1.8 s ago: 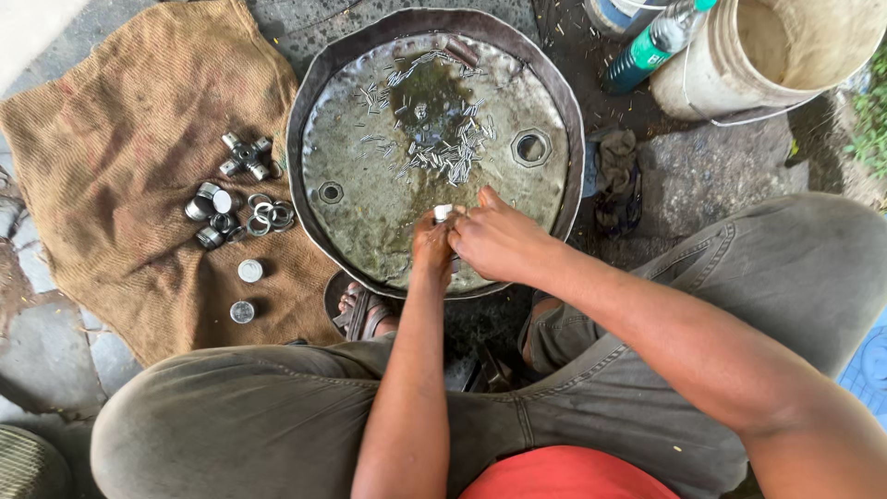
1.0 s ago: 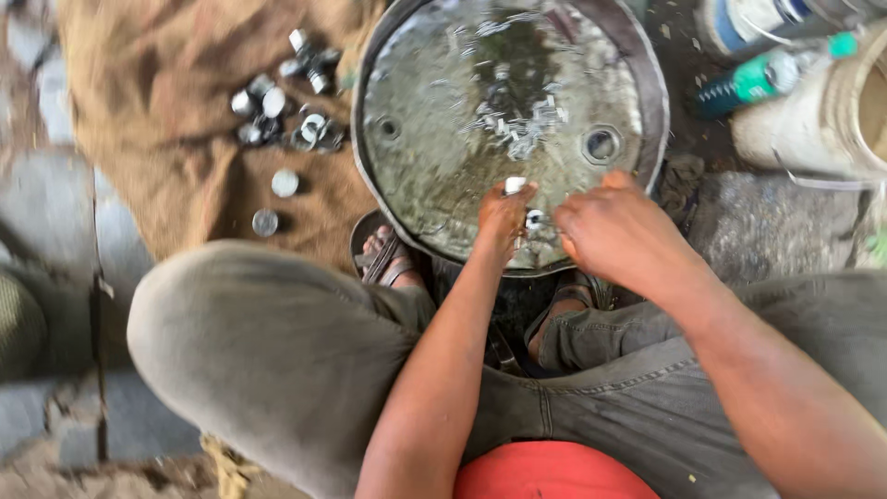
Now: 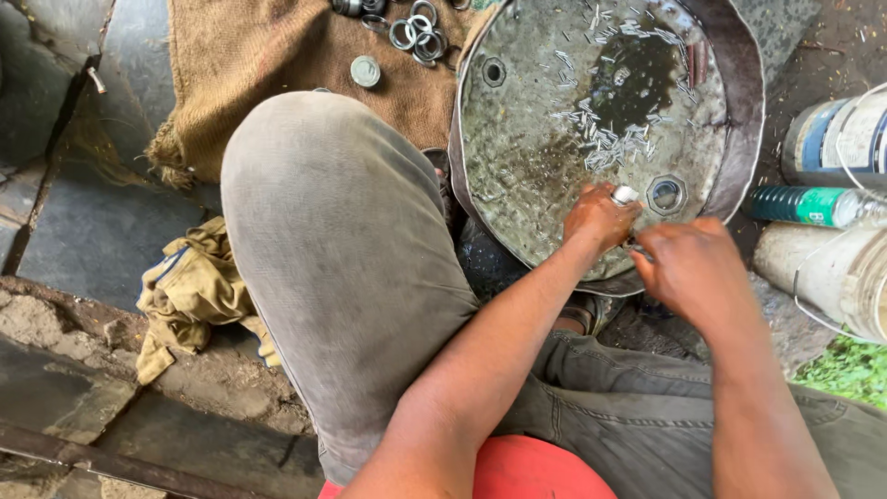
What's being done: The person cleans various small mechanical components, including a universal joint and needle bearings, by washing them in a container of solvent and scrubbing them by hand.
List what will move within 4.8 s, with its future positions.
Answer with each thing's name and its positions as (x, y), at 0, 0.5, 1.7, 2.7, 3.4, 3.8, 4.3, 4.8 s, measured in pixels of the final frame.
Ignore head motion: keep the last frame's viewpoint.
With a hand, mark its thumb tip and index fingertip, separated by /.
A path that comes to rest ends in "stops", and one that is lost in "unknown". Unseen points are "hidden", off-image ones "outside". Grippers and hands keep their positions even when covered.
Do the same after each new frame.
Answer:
universal joint cross: (625, 215) (623, 207) (624, 204) (729, 238) (683, 268) (678, 306) (706, 280) (663, 162)
thin metal rod: (636, 248) (660, 250) (700, 257) hidden (771, 246) (832, 247) outside outside
small dark cleaning rag: hidden hidden hidden (826, 234) (821, 238) (875, 254) outside outside
left hand: (639, 208)/(610, 190) (640, 200)/(618, 193) (642, 197)/(622, 186) (761, 274)/(754, 212) (698, 289)/(711, 239) (718, 301)/(692, 290) (732, 260)/(725, 263) (664, 121)/(684, 142)
right hand: (643, 263)/(660, 257) (658, 261)/(674, 253) (678, 250)/(693, 238) (805, 222)/(806, 215) (791, 229)/(778, 222) (716, 247)/(708, 241) outside outside

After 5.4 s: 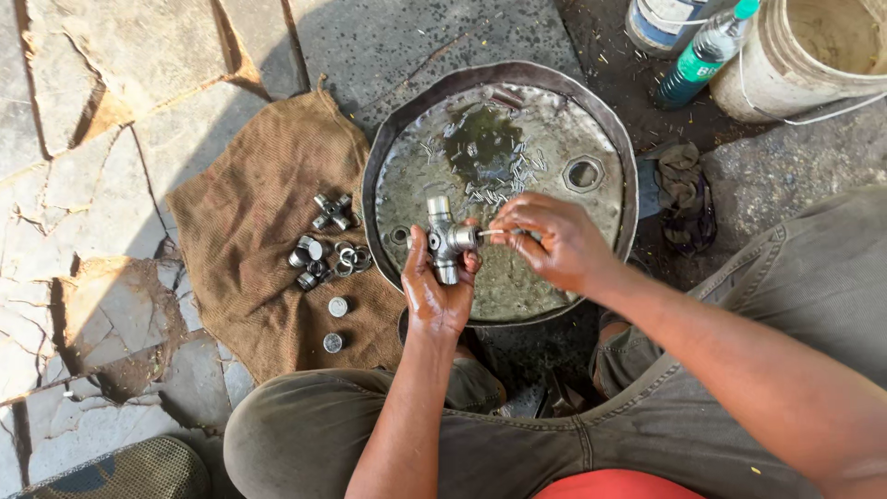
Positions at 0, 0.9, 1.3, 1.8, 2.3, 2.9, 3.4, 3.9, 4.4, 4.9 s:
universal joint cross: (445, 240) (439, 247) (414, 241) (435, 247) (436, 249) (433, 256) (402, 247) (410, 239) (412, 240) (418, 242)
thin metal rod: (496, 231) (482, 247) (489, 229) (494, 246) (503, 242) (497, 249) (550, 162) (476, 234) (475, 234) (469, 244)
small dark cleaning rag: hidden hidden (554, 227) (541, 263) (545, 247) (544, 250) (624, 160) (556, 218) (555, 225) (539, 241)
left hand: (413, 228)/(442, 215) (409, 233)/(434, 237) (385, 228)/(409, 232) (402, 226)/(440, 221) (422, 236)/(428, 227) (410, 240)/(433, 233) (377, 236)/(387, 227) (397, 228)/(397, 228) (400, 226)/(401, 228) (408, 228)/(406, 230)
right hand: (499, 239)/(496, 233) (510, 259)/(509, 256) (515, 235)/(522, 226) (517, 242)/(519, 247) (511, 249)/(510, 247) (507, 255)/(507, 251) (592, 168)/(594, 161) (523, 228)/(524, 218) (521, 230)/(525, 219) (508, 247)/(515, 242)

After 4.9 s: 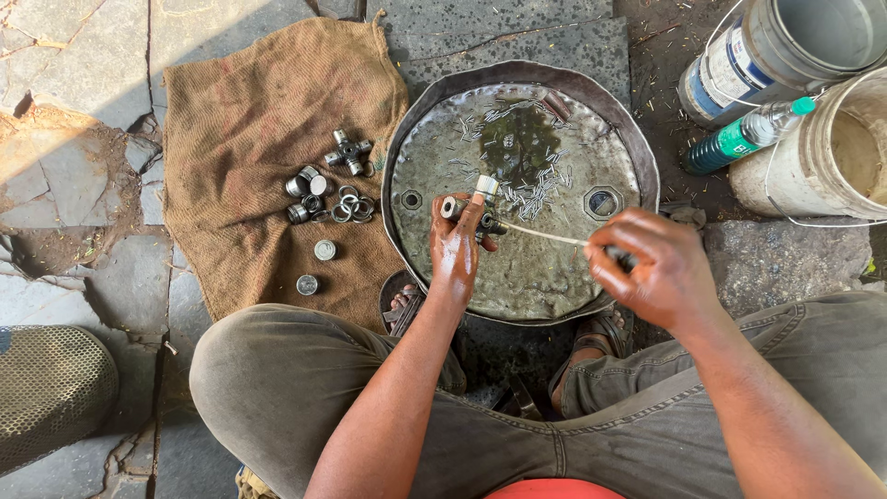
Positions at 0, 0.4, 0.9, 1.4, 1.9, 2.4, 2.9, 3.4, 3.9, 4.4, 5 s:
universal joint cross: (478, 216) (486, 221) (487, 224) (490, 226) (498, 237) (500, 243) (487, 246) (517, 256) (528, 266) (547, 263) (552, 267)
thin metal rod: (546, 234) (540, 241) (533, 250) (542, 225) (536, 251) (529, 277) (584, 240) (646, 198) (615, 197) (588, 211) (582, 225)
small dark cleaning rag: (619, 256) (587, 255) (581, 272) (608, 225) (572, 254) (598, 266) (629, 280) (707, 213) (665, 207) (616, 232) (616, 243)
left hand: (476, 199)/(470, 201) (487, 205)/(481, 209) (480, 206)/(475, 210) (492, 210)/(483, 215) (494, 220)/(466, 216) (496, 222)/(482, 215) (479, 217)/(483, 226) (508, 222)/(520, 232) (517, 232)/(533, 240) (533, 232)/(558, 254) (540, 238)/(568, 254)
right hand: (585, 250)/(593, 248) (556, 254)/(558, 245) (552, 256)/(558, 251) (564, 236)/(574, 232) (552, 253)/(557, 248) (543, 291)/(556, 288) (585, 273)/(585, 273) (697, 178)/(696, 167) (656, 176)/(653, 166) (594, 205)/(589, 197) (586, 222)/(583, 217)

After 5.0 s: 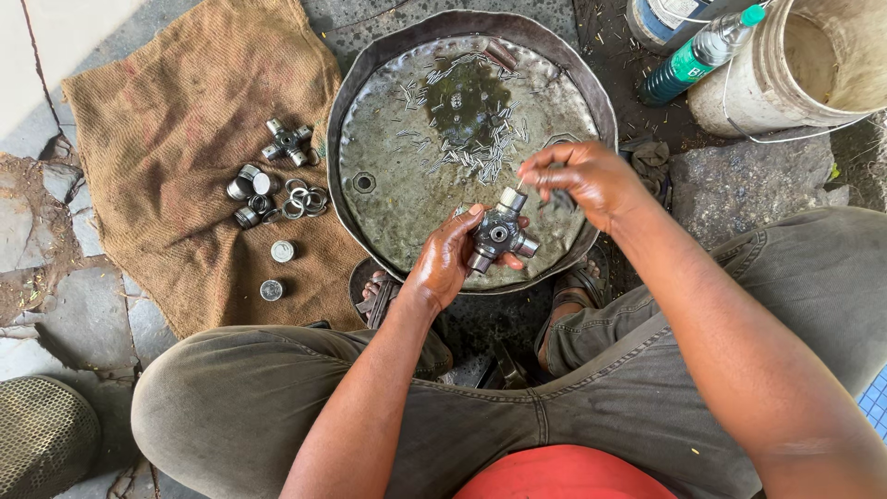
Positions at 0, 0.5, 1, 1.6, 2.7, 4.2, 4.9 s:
universal joint cross: (498, 233) (497, 236) (500, 236) (452, 223) (450, 215) (443, 197) (421, 215)
thin metal rod: (523, 182) (524, 184) (525, 186) hidden (490, 202) stops
small dark cleaning rag: (559, 194) (558, 200) (560, 200) hidden (468, 100) (455, 164) (452, 121)
left hand: (478, 205)/(512, 215) (478, 208)/(499, 210) (480, 209)/(505, 208) (443, 188)/(454, 193) (432, 205)/(446, 205) (408, 194)/(434, 189) (407, 173)/(427, 197)
right hand: (525, 179)/(521, 173) (525, 177)/(527, 177) (537, 164)/(532, 162) (560, 158)/(559, 159) (473, 113)/(471, 100) (461, 165)/(454, 153) (452, 140)/(448, 117)

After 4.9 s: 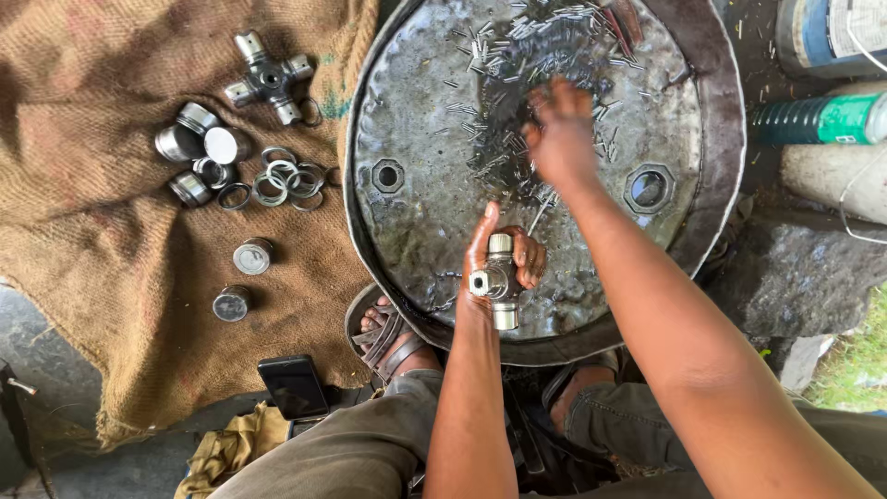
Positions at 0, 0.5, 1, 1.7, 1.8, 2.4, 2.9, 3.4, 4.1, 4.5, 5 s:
universal joint cross: (499, 281) (504, 263) (521, 243) (495, 220) (493, 219) (487, 212) (493, 209) (493, 215) (512, 218) (513, 243) (498, 253)
small dark cleaning rag: (543, 100) hidden hidden (567, 162) (551, 200) (544, 82) (518, 208) (519, 173) (520, 127) (514, 167) (504, 225)
left hand: (485, 202)/(514, 259) (488, 214)/(514, 213) (493, 205)/(492, 233) (484, 205)/(479, 204) (481, 205)/(476, 205) (464, 205)/(474, 194) (447, 201)/(482, 189) (455, 205)/(484, 199) (471, 205)/(499, 200) (488, 200)/(500, 206) (487, 214)/(523, 180)
right hand: (533, 128)/(541, 94) (507, 263)/(494, 226) (509, 216)/(520, 219) (547, 179)/(546, 158) (541, 213)/(531, 198) (538, 97)/(540, 71) (522, 219)/(515, 202) (500, 226)/(500, 215) (532, 127)/(537, 122) (539, 145)/(530, 127) (500, 225)/(503, 217)

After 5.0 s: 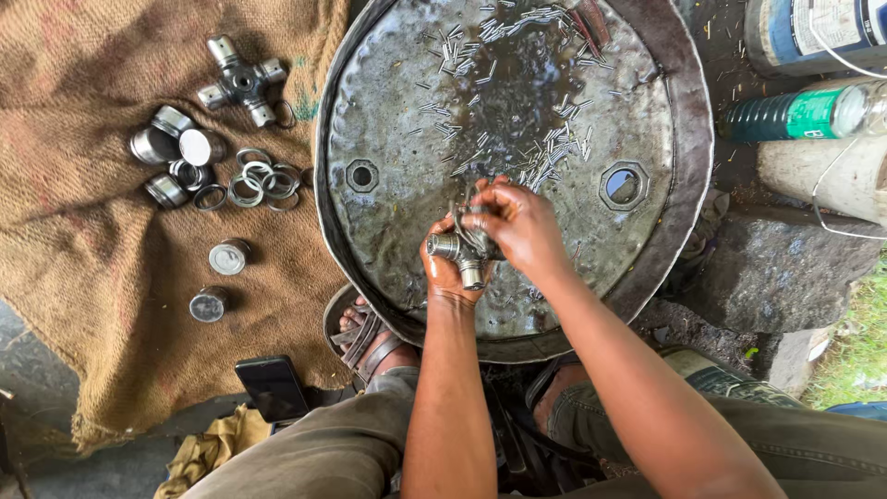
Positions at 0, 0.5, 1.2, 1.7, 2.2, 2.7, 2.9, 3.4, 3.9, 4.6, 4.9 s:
universal joint cross: (467, 249) (479, 241) (473, 238) (474, 239) (483, 242) (509, 248) (509, 245) (514, 246) (516, 246) (504, 241) (510, 233)
small dark cleaning rag: (471, 222) (481, 171) (499, 111) (512, 70) (567, 248) (556, 312) (553, 314) (548, 312) (556, 130) hidden hidden
left hand: (455, 212)/(489, 177) (459, 214)/(485, 192) (454, 212)/(471, 202) (448, 218)/(468, 213) (451, 230)/(474, 225) (476, 227)/(496, 227) (475, 229)/(496, 227) (478, 228)/(500, 223) (493, 213)/(506, 214) (495, 218)/(490, 209) (478, 212)/(497, 209)
right hand: (467, 221)/(470, 214) (503, 161)/(496, 150) (520, 107)/(520, 53) (521, 133)/(501, 95) (557, 234)/(549, 233) (552, 304)/(534, 279) (558, 316)/(528, 295) (551, 305)/(527, 299) (544, 149)/(540, 117) (515, 97)/(507, 59) (524, 97)/(508, 61)

